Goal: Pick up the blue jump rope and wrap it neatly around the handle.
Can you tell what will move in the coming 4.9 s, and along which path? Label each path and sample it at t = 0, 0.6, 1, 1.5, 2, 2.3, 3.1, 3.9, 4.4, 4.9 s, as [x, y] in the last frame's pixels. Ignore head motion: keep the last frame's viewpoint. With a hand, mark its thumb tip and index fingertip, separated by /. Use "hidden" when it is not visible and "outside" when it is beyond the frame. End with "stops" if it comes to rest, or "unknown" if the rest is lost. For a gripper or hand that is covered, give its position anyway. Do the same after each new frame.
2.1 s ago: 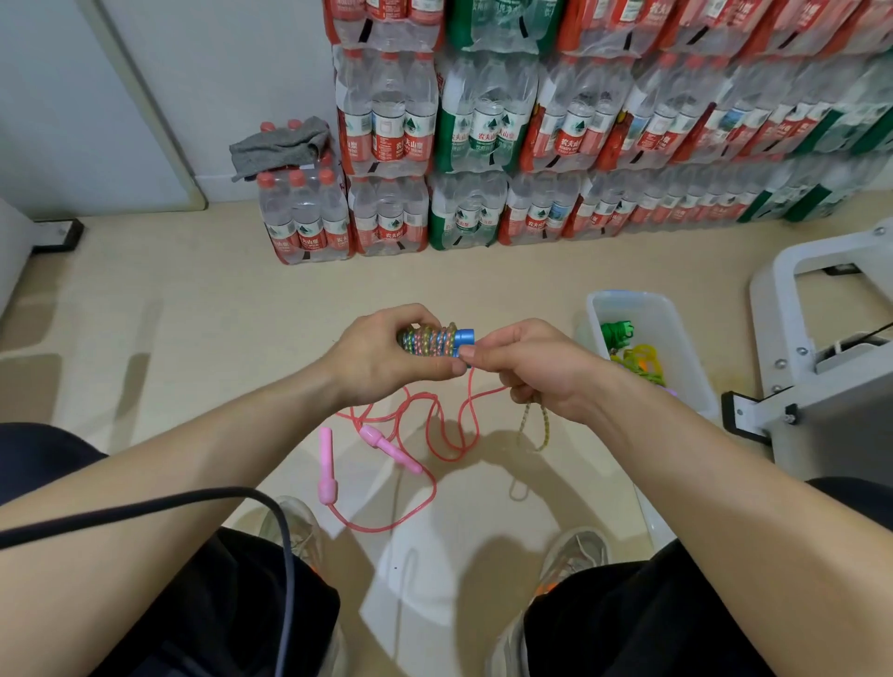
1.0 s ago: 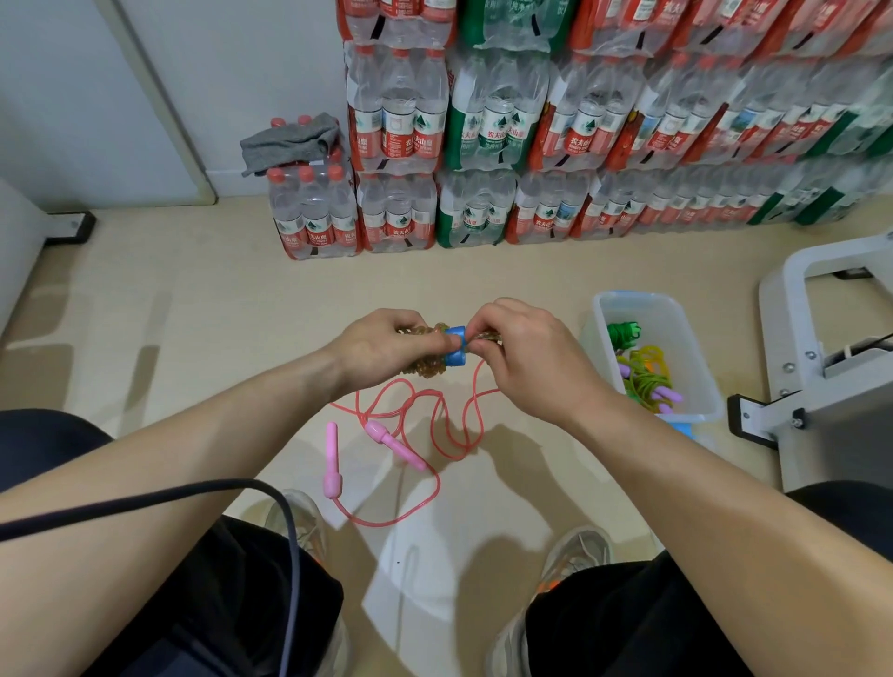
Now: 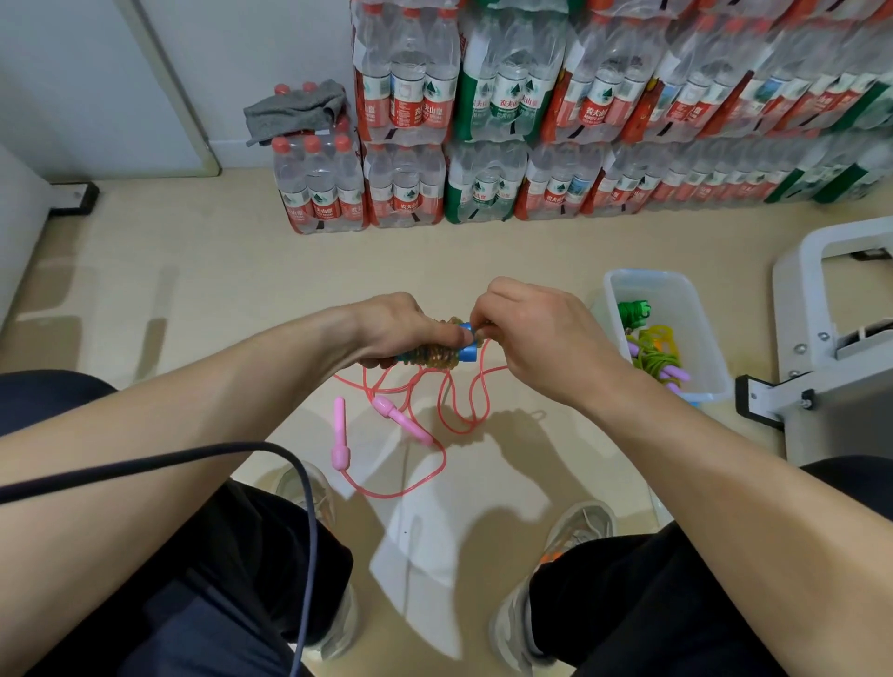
jump rope with blue handles: [444, 349] [445, 340] [444, 336] [462, 312] [456, 312] [449, 305] [456, 327] [461, 328] [463, 318] [472, 303]
left hand: [471, 335]/[423, 359] [476, 327]/[436, 332] [453, 373]/[454, 320] [475, 324]/[480, 308] [497, 299]/[482, 302] [487, 287]/[483, 287] [499, 323]/[501, 321] [504, 324]/[520, 316] [485, 298]/[483, 291] [483, 316]/[497, 275]
right hand: [505, 334]/[487, 333] [484, 320]/[482, 326] [483, 327]/[483, 332] [495, 309]/[492, 320] [491, 284]/[484, 307] [494, 282]/[503, 290] [487, 279]/[494, 290] [500, 297]/[500, 311] [477, 307]/[478, 315] [495, 288]/[486, 297]

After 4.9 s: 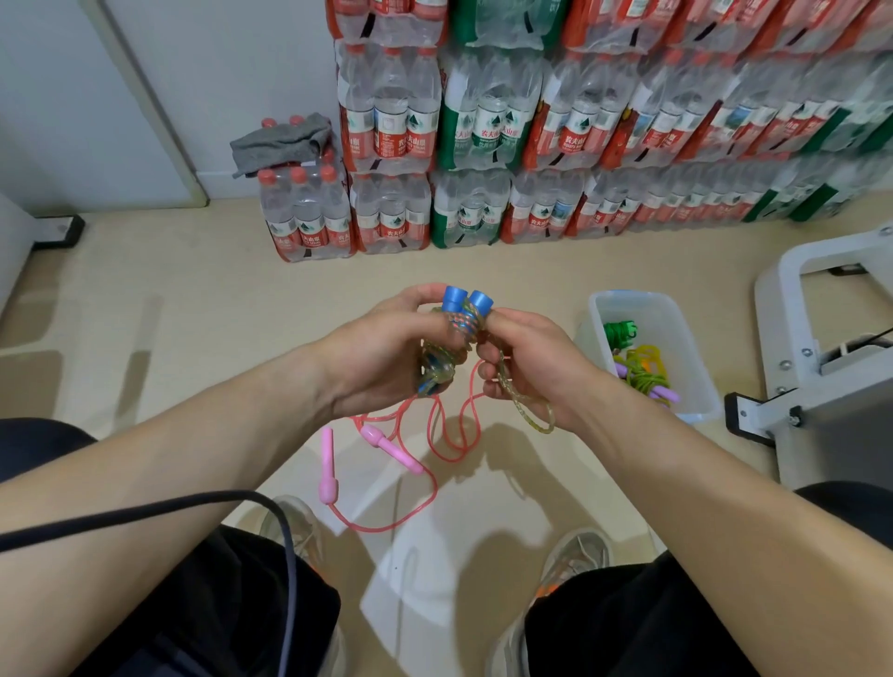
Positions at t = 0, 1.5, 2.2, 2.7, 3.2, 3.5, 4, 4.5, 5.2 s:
jump rope with blue handles: [453, 335] [446, 331] [457, 356] [477, 372] [478, 377] [484, 377] [481, 378] [480, 376] [454, 360]
left hand: [463, 350]/[477, 306] [438, 324]/[418, 317] [454, 333]/[437, 327] [454, 310]/[451, 345] [449, 344]/[459, 356] [454, 347]/[463, 360] [444, 348]/[460, 352] [444, 346]/[463, 356] [431, 334]/[445, 346]
right hand: [477, 319]/[468, 328] [464, 351]/[450, 357] [482, 301]/[457, 309] [452, 305]/[449, 302] [484, 272]/[478, 323] [478, 284]/[460, 302] [472, 312]/[468, 326] [470, 323]/[467, 330] [455, 325]/[454, 331]

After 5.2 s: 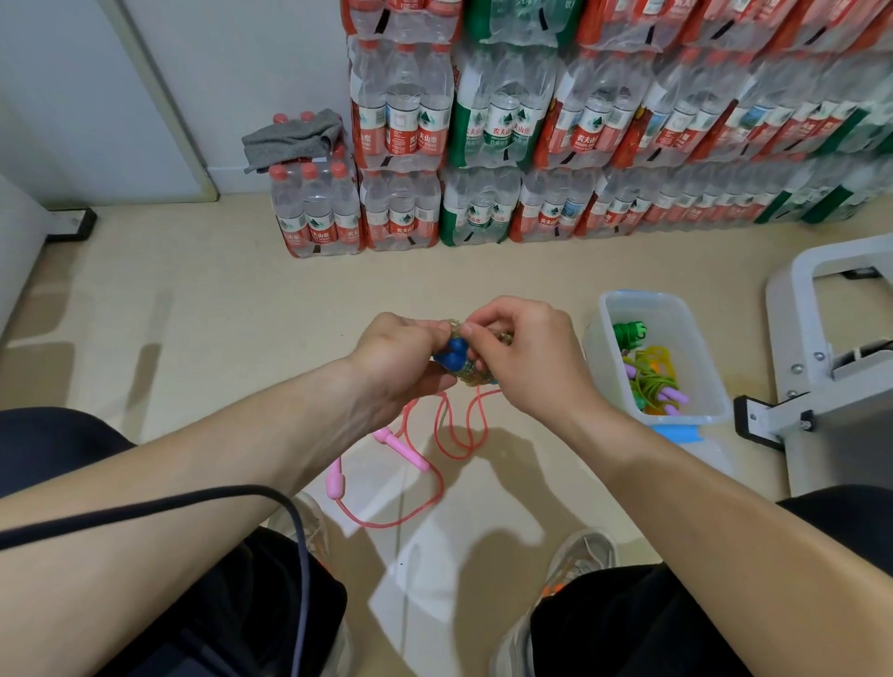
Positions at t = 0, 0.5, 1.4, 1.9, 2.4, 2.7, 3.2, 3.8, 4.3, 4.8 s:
jump rope with blue handles: [466, 359] [468, 346] [468, 369] [471, 356] [459, 361] [462, 350] [469, 351] [470, 336] [482, 348] [467, 357]
left hand: [443, 332]/[457, 344] [449, 332]/[469, 340] [456, 338]/[457, 337] [448, 343]/[460, 329] [443, 336]/[458, 325] [446, 326]/[454, 327] [455, 333]/[465, 331] [450, 281]/[453, 296] [424, 250]/[430, 270] [422, 272]/[430, 264]
right hand: [467, 324]/[466, 330] [469, 313]/[474, 321] [472, 322]/[474, 337] [478, 316]/[472, 325] [470, 331]/[464, 331] [478, 331]/[469, 324] [478, 331]/[471, 326] [481, 294]/[476, 298] [504, 282]/[450, 347] [466, 316]/[451, 358]

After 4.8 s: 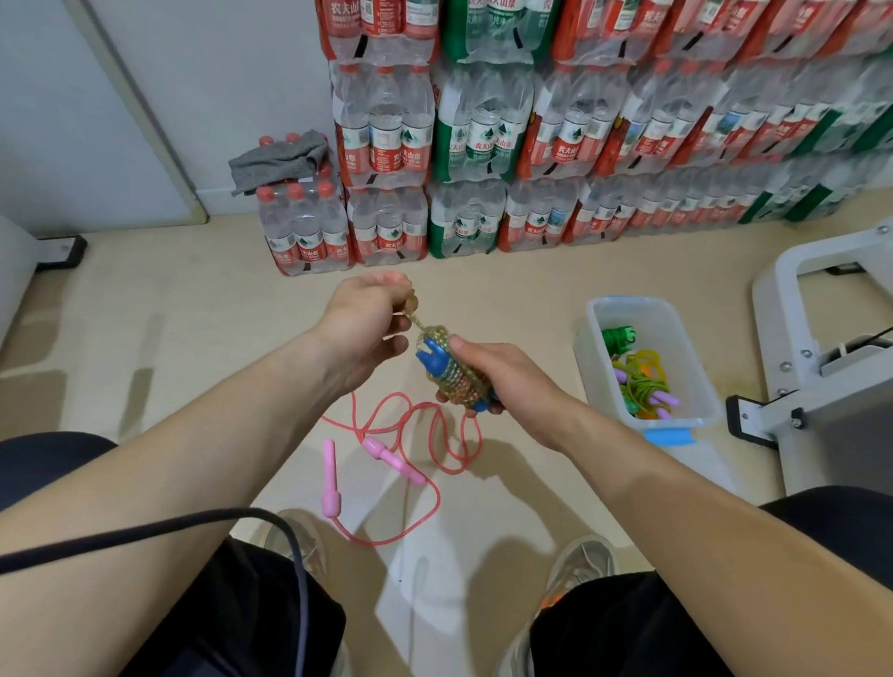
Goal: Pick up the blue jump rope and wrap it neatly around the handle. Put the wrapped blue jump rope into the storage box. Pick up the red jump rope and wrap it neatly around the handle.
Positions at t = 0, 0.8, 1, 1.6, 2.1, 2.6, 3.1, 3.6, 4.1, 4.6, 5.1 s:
jump rope with blue handles: [453, 373] [483, 366] [500, 374] [623, 367] [636, 355] [614, 347] [627, 347] stops
red jump rope with pink handles: [398, 455] [398, 455] [398, 455] [398, 455] [398, 455] [398, 455] [398, 455] [397, 450] [386, 437] [429, 345] [475, 332]
left hand: [405, 292]/[412, 284] [427, 279]/[423, 309] [466, 289]/[463, 306] [613, 316]/[609, 304] [599, 343]/[608, 342] [550, 354]/[559, 357] [406, 412]/[427, 415] [353, 453]/[333, 445] [358, 412]/[346, 415] [386, 288]/[398, 286] [458, 349]/[452, 281]
right hand: [450, 333]/[437, 375] [496, 333]/[494, 386] [520, 339]/[508, 390] [635, 386]/[641, 372] [655, 351]/[665, 347] [632, 353]/[627, 343] [500, 398]/[493, 398] [411, 464]/[406, 469] [399, 435]/[402, 448] [436, 337]/[431, 329] [478, 289]/[459, 309]

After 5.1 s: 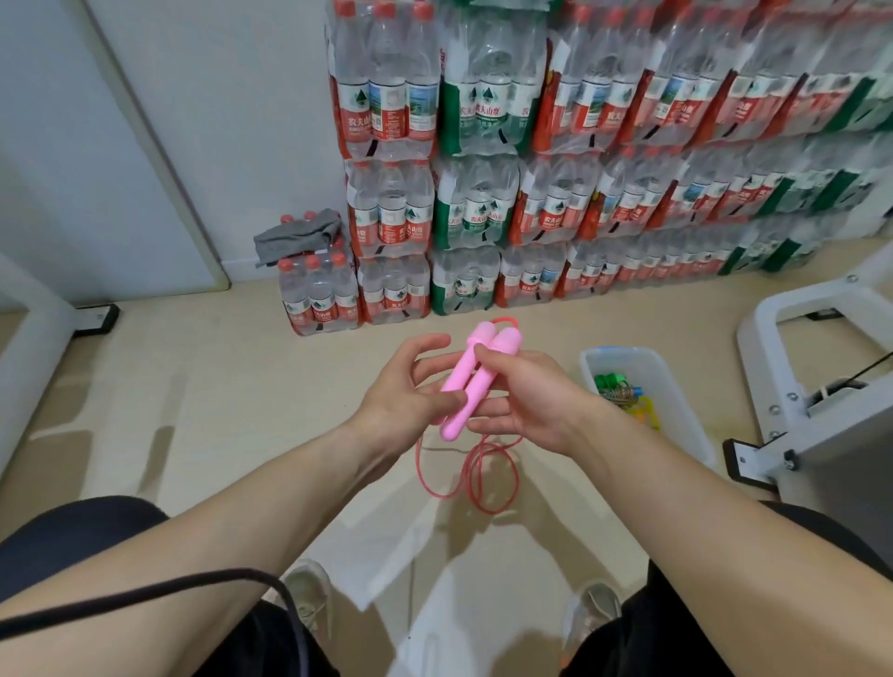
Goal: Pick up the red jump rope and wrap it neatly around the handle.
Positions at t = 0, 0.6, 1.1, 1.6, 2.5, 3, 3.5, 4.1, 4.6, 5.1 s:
red jump rope with pink handles: [474, 387] [447, 432] [422, 443] [419, 441] [448, 466] [459, 442] [426, 431] [412, 426] [417, 410] [412, 406]
left hand: [459, 403]/[452, 345] [452, 345]/[466, 367] [470, 397]/[465, 415] [460, 405]/[458, 421] [480, 419]/[488, 446] [478, 389]/[483, 401] [432, 366]/[445, 357] [417, 366]/[433, 358] [370, 340]/[387, 345] [402, 368]/[372, 347]
right hand: [474, 351]/[459, 368] [437, 428]/[425, 424] [464, 393]/[505, 428] [485, 379]/[488, 419] [492, 403]/[504, 424] [494, 369]/[502, 398] [453, 399]/[445, 419] [428, 427]/[435, 460] [398, 452]/[386, 396] [378, 484]/[384, 398]

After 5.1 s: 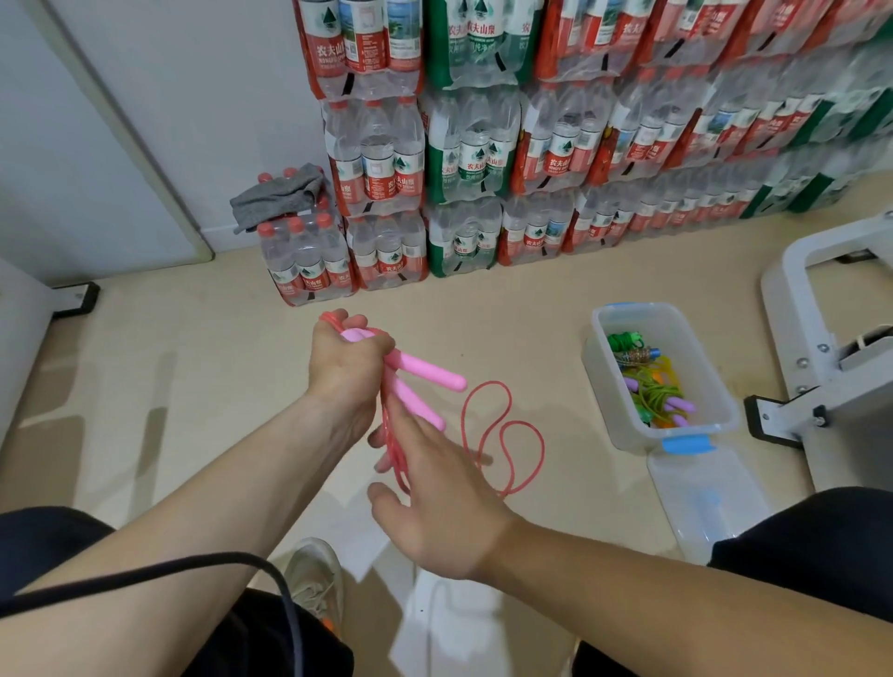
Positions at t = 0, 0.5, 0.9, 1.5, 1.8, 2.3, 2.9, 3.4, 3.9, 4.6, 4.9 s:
red jump rope with pink handles: [406, 382] [440, 384] [454, 398] [448, 410] [450, 408] [450, 416] [448, 409] [455, 419] [454, 447] [456, 462] [438, 462]
left hand: [392, 340]/[358, 318] [432, 354]/[444, 305] [472, 376]/[473, 321] [447, 399]/[478, 348] [460, 367]/[460, 347] [459, 388]/[460, 365] [451, 388]/[466, 356] [457, 398]/[447, 341] [485, 427]/[481, 385] [483, 449]/[472, 408] [459, 426]/[458, 391]
right hand: [370, 477]/[371, 378] [466, 384]/[467, 396] [485, 364]/[493, 343] [459, 355]/[469, 374] [467, 361]/[474, 371] [483, 375]/[485, 345] [475, 371]/[463, 365] [476, 379]/[479, 383] [468, 400]/[479, 414] [477, 434]/[480, 433] [482, 413]/[469, 391]

